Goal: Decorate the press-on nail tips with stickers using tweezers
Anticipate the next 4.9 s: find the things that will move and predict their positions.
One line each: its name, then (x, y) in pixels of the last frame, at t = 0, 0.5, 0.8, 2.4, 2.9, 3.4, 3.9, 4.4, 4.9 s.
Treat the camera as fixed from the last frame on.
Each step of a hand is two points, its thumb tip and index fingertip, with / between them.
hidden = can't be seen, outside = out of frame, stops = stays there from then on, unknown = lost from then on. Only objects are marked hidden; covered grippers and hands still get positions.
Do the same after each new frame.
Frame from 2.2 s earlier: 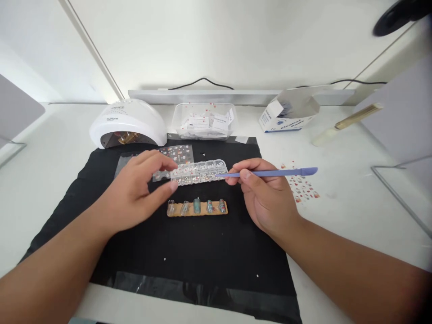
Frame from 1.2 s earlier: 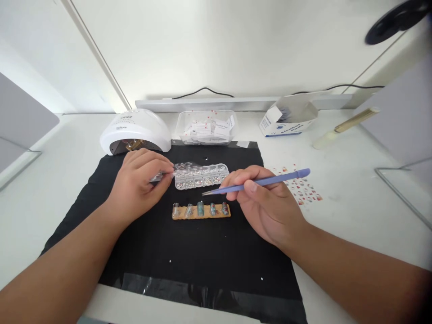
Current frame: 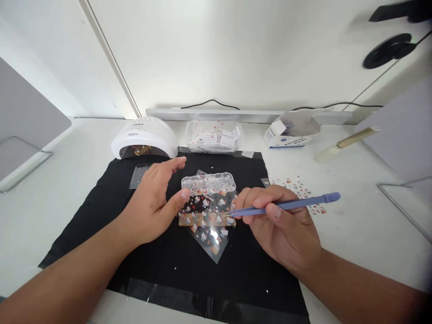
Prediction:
purple tweezers: (282, 206) (279, 199) (279, 200) (260, 189) (261, 190) (263, 190) (279, 190) (285, 199) (282, 214)
clear Hello Kitty sticker sheet: (211, 216) (209, 204) (210, 197) (220, 198) (217, 199) (214, 201) (217, 199) (214, 195) (211, 191)
left hand: (185, 190)/(185, 159) (193, 203)/(197, 182) (198, 209)/(201, 194) unknown
right hand: (267, 203)/(261, 206) (266, 195)/(259, 198) (262, 196)/(256, 199) (252, 181)/(250, 186) unknown

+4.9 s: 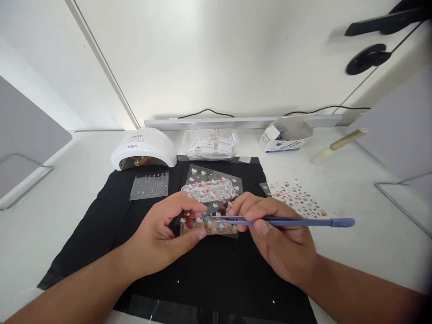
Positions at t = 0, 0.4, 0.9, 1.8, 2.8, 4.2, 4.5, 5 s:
purple tweezers: (280, 221) (289, 233) (286, 235) (291, 238) (286, 236) (281, 225) (269, 208) (262, 205)
clear Hello Kitty sticker sheet: (211, 200) (213, 198) (212, 198) (211, 203) (211, 204) (204, 198) (188, 179) (190, 184)
left hand: (202, 228)/(206, 211) (202, 223)/(205, 210) (202, 222)/(208, 211) (200, 220)/(209, 214) (200, 221)/(209, 217) (198, 216)/(200, 200) (184, 191)/(179, 174) (194, 237)/(200, 219)
right hand: (255, 219)/(246, 221) (255, 230)/(245, 227) (253, 232)/(244, 226) (253, 234)/(241, 231) (252, 235)/(239, 233) (255, 220)/(244, 222) (247, 208)/(241, 211) (239, 207)/(237, 210)

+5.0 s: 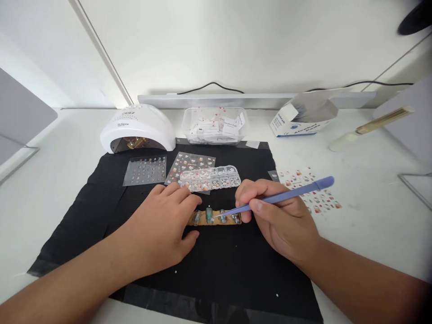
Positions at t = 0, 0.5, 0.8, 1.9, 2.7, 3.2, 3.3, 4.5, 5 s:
purple tweezers: (278, 198) (268, 201) (265, 201) (257, 198) stops
tan holder strip with press-on nail tips: (211, 217) (211, 223) (211, 224) (213, 232) stops
left hand: (194, 228)/(200, 209) (191, 223)/(197, 225) (191, 222)/(196, 224) (202, 233)/(202, 230) stops
right hand: (248, 199)/(245, 202) (239, 205)/(237, 210) (239, 205)/(236, 211) (232, 203)/(231, 207) (231, 207)/(230, 211) stops

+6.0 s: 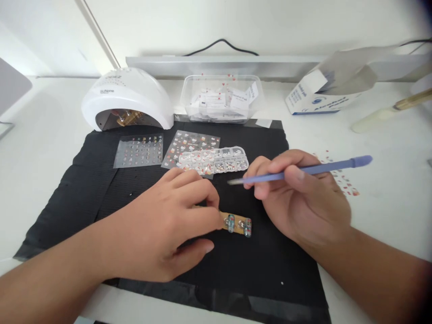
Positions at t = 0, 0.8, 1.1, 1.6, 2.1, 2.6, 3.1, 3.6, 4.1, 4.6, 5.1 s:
purple tweezers: (300, 172) (291, 246) (288, 246) (297, 250) (357, 219) (314, 180) (299, 176) (280, 171) (336, 179) (349, 187) (352, 195)
clear Hello Kitty sticker sheet: (191, 152) (191, 152) (191, 152) (191, 152) (192, 152) (193, 152) (195, 156) (211, 166) (221, 153) (224, 149) (224, 153)
tan holder strip with press-on nail tips: (224, 221) (216, 217) (216, 217) (216, 218) stops
left hand: (207, 233)/(213, 229) (206, 227)/(211, 233) (206, 234)/(210, 238) (205, 227)/(200, 235) (177, 161)/(179, 146) (182, 173)/(189, 155) (181, 168)/(188, 170) (196, 181)/(207, 187) (174, 173)/(176, 135) (182, 181)/(184, 135) (198, 191)/(204, 177)
right hand: (285, 164)/(271, 171) (244, 242)/(231, 237) (242, 240)/(231, 236) (268, 255)/(238, 243) (310, 205)/(260, 173) (278, 166)/(258, 165) (265, 173)/(256, 172) (265, 161)/(260, 167) (305, 168)/(288, 172) (307, 177)/(292, 177) (306, 183)/(293, 183)

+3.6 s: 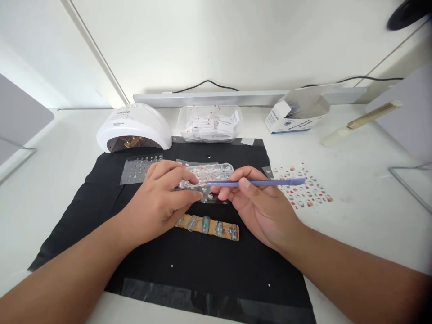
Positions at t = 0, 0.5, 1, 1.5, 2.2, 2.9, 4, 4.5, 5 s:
purple tweezers: (251, 184) (279, 188) (285, 193) (285, 199) (283, 213) (288, 232) (287, 218) (289, 221) (291, 225)
clear Hello Kitty sticker sheet: (201, 181) (205, 171) (207, 169) (206, 172) (203, 177) (202, 181) (202, 185) (202, 190) (202, 194)
left hand: (190, 194)/(200, 198) (172, 187)/(173, 158) (178, 194)/(178, 159) (192, 201)/(195, 190) (193, 204)/(194, 183) (191, 205)/(196, 183) (190, 210)/(191, 187) (190, 209)/(190, 184) (190, 203)/(193, 185)
right hand: (240, 176)/(237, 181) (262, 181)/(252, 184) (263, 188)/(253, 187) (262, 192)/(252, 192) (258, 211)/(245, 205) (256, 234)/(240, 223) (263, 218)/(249, 209) (263, 220)/(247, 211) (261, 224)/(244, 215)

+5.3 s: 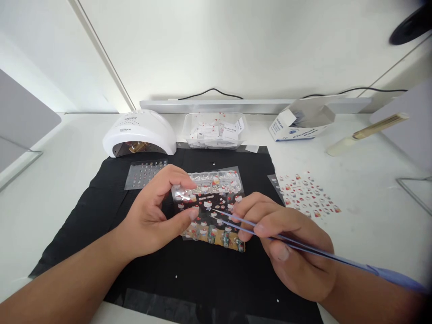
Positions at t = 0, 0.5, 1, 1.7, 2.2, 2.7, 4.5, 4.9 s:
purple tweezers: (309, 249) (306, 251) (306, 249) (310, 251) (309, 250) (315, 245) (367, 214) (310, 239)
clear Hello Kitty sticker sheet: (209, 205) (206, 218) (207, 215) (208, 216) (209, 215) (209, 209) (218, 232) (215, 241)
left hand: (195, 208)/(197, 188) (193, 211)/(198, 204) (191, 208)/(195, 196) (193, 207)/(192, 188) (192, 204)/(191, 190) (187, 208)/(186, 187) (194, 213)/(195, 200) (203, 227)/(208, 211)
right hand: (273, 247)/(255, 236) (272, 250)/(253, 243) (269, 249)/(251, 242) (270, 249)/(253, 243) (274, 251)/(254, 247) (279, 244)/(261, 234) (387, 216)/(355, 214) (296, 243)/(267, 239)

